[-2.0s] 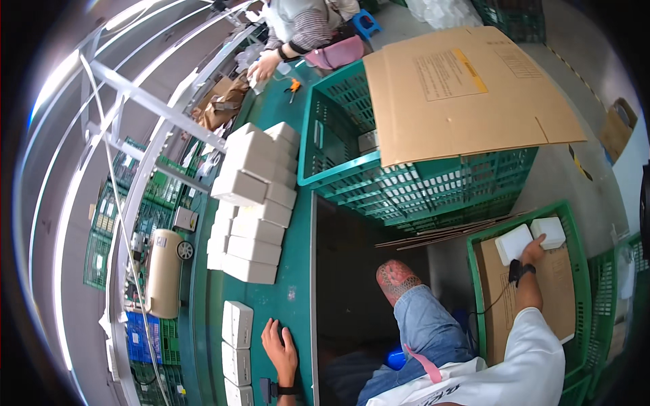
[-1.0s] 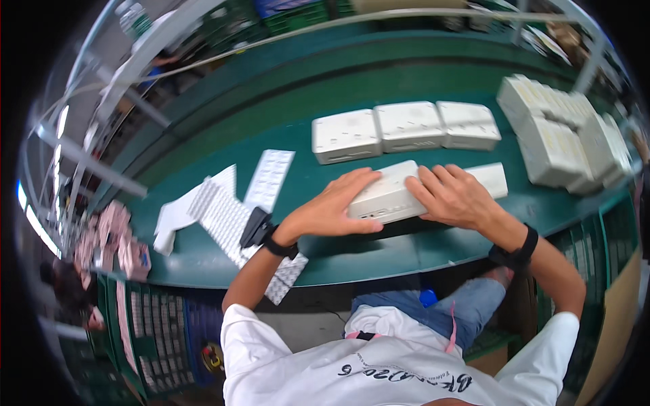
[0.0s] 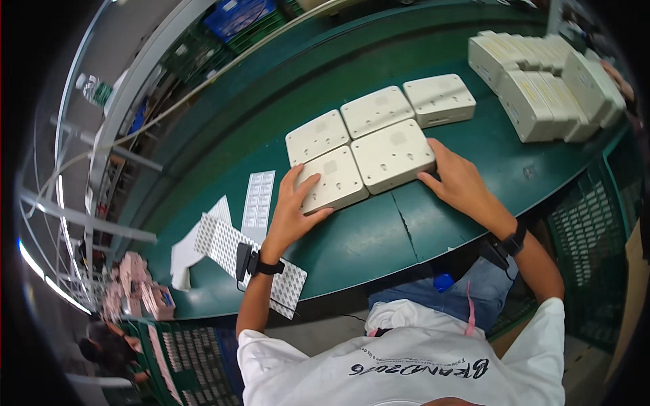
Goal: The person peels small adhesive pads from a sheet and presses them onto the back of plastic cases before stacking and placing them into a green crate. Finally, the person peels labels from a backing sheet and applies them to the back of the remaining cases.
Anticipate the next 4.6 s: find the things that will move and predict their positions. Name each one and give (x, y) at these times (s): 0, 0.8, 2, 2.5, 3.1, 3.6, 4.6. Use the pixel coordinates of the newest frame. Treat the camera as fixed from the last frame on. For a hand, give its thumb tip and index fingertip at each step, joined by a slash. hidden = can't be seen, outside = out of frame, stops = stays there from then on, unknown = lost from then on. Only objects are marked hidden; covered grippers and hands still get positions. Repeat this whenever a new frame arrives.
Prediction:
white plastic case: (331, 181) (340, 154) (327, 184) stops
brown cardboard sheet: hidden (480, 352) outside (549, 273) stops
white plastic case: hidden hidden (451, 386) (451, 386) (451, 386) (451, 386) (436, 390)
left hand: (329, 211)/(318, 176) (369, 153)/(369, 120) (452, 221)/(462, 210) (456, 222)/(461, 211) (457, 214)/(458, 200) stops
right hand: (426, 177)/(431, 143) (457, 387)/(451, 386) outside (566, 360)/(564, 347) (437, 373)/(436, 359) (436, 366)/(427, 360) (432, 392)/(422, 385)

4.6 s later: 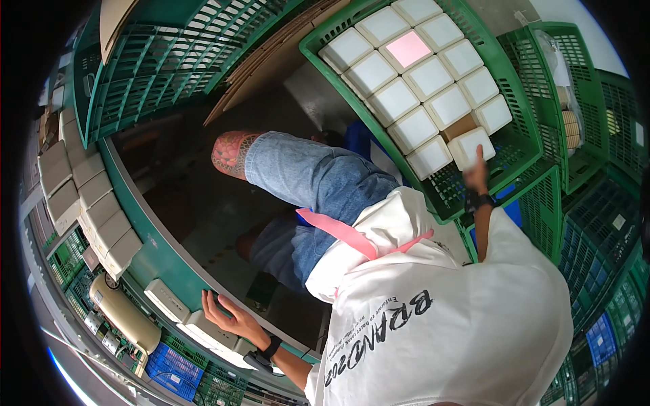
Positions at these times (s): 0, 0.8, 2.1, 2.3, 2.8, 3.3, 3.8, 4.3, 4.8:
white plastic case: (430, 157) hidden (434, 151) (438, 155) (271, 262) (211, 333) (166, 290) (172, 292) (172, 297)
white plastic case: (471, 148) (433, 153) (420, 116) (420, 116) hidden hidden hidden hidden hidden
left hand: (219, 297)/(210, 292) (221, 296)/(211, 291) (225, 297)/(215, 292) (258, 298)/(243, 291) (314, 296)/(270, 248) (237, 328)/(219, 330) (191, 282)/(165, 289) (194, 281)/(171, 291) (193, 286)/(171, 295)
right hand: (478, 146)/(471, 152) (442, 154)/(432, 151) (436, 141)/(439, 144) (446, 150)/(449, 151) (373, 204)/(345, 143) (438, 57)/(444, 71) (431, 88)/(438, 94) (424, 79)/(433, 83) (418, 76)/(433, 81)

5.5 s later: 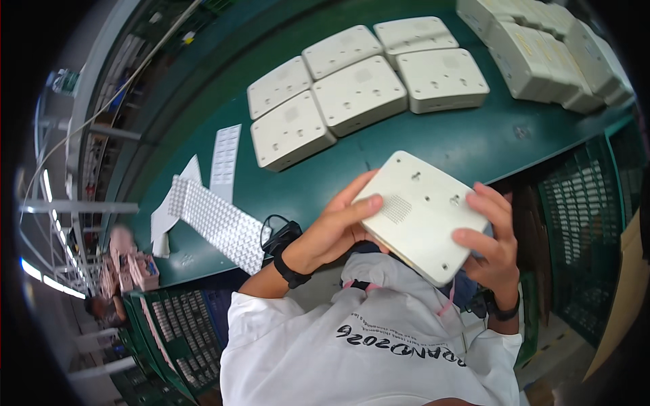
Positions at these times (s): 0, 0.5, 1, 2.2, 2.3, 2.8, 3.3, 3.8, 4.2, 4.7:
white plastic case: (421, 216) (287, 192) (306, 184) (331, 174) (327, 176) (312, 169) (306, 165) stops
white plastic case: hidden hidden (449, 322) (473, 334) (507, 318) (403, 149) (379, 144) (380, 136) (383, 142) (383, 142)
white plastic case: (458, 344) (458, 344) (458, 344) (458, 344) (458, 344) (458, 344) (458, 344) (458, 344) (441, 337) (442, 340)
left hand: (381, 213)/(395, 180) (265, 171)/(274, 150) (301, 147)/(309, 132) (319, 199)/(330, 172) (322, 204)/(333, 178) (337, 211)/(332, 178) (363, 198)/(367, 166) (367, 175)/(375, 152) (422, 182)/(424, 161) (436, 197)/(439, 182)
right hand: (462, 241)/(461, 228) (487, 240)/(491, 224) (466, 326)/(464, 323) (478, 339)/(475, 344) (505, 328)/(515, 331) (392, 191)/(374, 171) (455, 133)/(461, 108) (514, 213)/(521, 206) (444, 345)/(437, 341) (444, 341)/(434, 335)

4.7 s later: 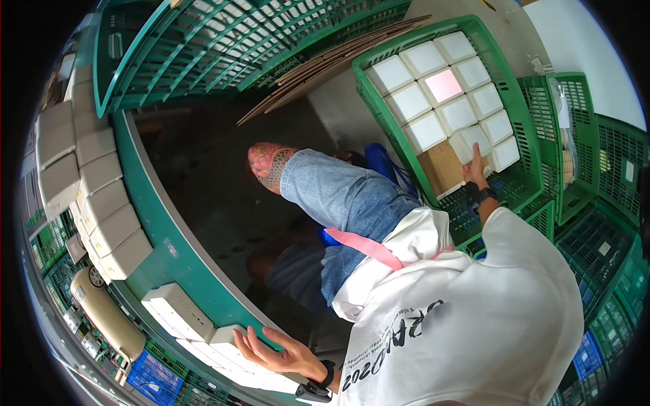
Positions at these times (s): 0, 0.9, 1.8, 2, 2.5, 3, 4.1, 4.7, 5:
white plastic case: outside outside (286, 378) stops
white plastic case: (470, 143) (203, 333) (203, 323) stops
label backing sheet: (293, 386) (293, 386) (293, 386) (293, 386) (293, 386) (293, 386) (318, 402) (313, 379) (317, 378)
left hand: (261, 333)/(250, 329) (315, 376)/(304, 385) (307, 354)/(301, 378) (309, 362)/(306, 383) (356, 372)/(360, 374) (353, 395)/(352, 403) (326, 400)/(314, 398) (319, 380)/(315, 374) (329, 378)/(325, 373)
right hand: (471, 144)/(464, 153) (211, 273)/(192, 301) (151, 279)/(139, 255) (145, 275)/(137, 256) (154, 243)/(150, 232) (203, 331)/(203, 331) (298, 398)/(293, 404) (319, 369)/(310, 378) (328, 370)/(322, 381)

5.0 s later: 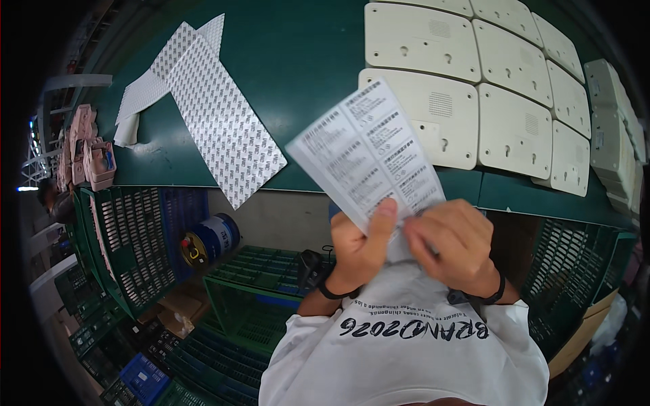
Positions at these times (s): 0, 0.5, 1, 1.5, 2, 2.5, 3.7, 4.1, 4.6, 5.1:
label backing sheet: (371, 162) (304, 165) (298, 171) (298, 175) (298, 175) (302, 165) (343, 172) (334, 168) (319, 173) (314, 172)
small printed label: hidden hidden hidden hidden hidden hidden (395, 178) (476, 222) (430, 51) (428, 53)
left hand: (384, 207)/(393, 200) (294, 193)/(293, 164) (299, 203)/(285, 168) (297, 205)/(280, 169) (298, 204)/(282, 169) (301, 198)/(290, 165) (368, 207)/(383, 167) (291, 166)/(330, 138) (278, 176)/(294, 152) (275, 179)/(293, 152)
right hand: (418, 228)/(421, 223) (443, 143)/(451, 130) (441, 139)/(453, 96) (440, 143)/(450, 102) (438, 144)/(446, 106) (440, 140)/(441, 109) (424, 186)/(425, 169) (487, 219)/(504, 198) (441, 50)/(448, 31) (440, 57)/(448, 38)

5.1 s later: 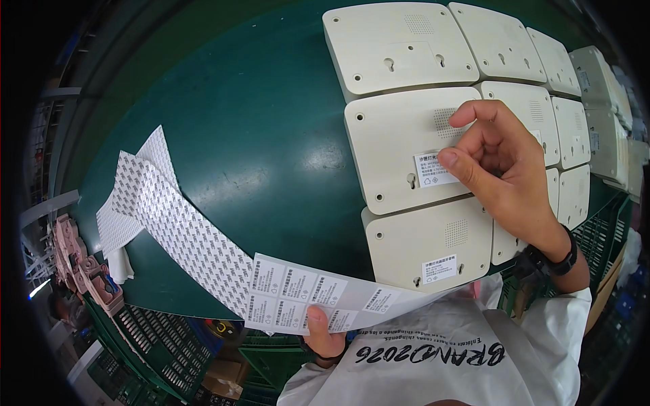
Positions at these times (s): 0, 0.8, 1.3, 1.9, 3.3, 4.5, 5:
label backing sheet: (335, 301) (335, 301) (335, 294) (343, 292) (341, 282) (338, 282) (334, 295)
left hand: (300, 316)/(304, 277) (309, 316)/(298, 277) (300, 309)/(303, 272) (324, 309)/(312, 263) (291, 280)/(291, 245) (292, 282)/(289, 246) (313, 302)/(295, 260)
right hand: (447, 159)/(453, 124) (447, 157)/(451, 125) (445, 158)/(448, 125) (463, 158)/(456, 139) (409, 39)/(411, 16) (407, 47)/(410, 21) (432, 48)/(421, 40)

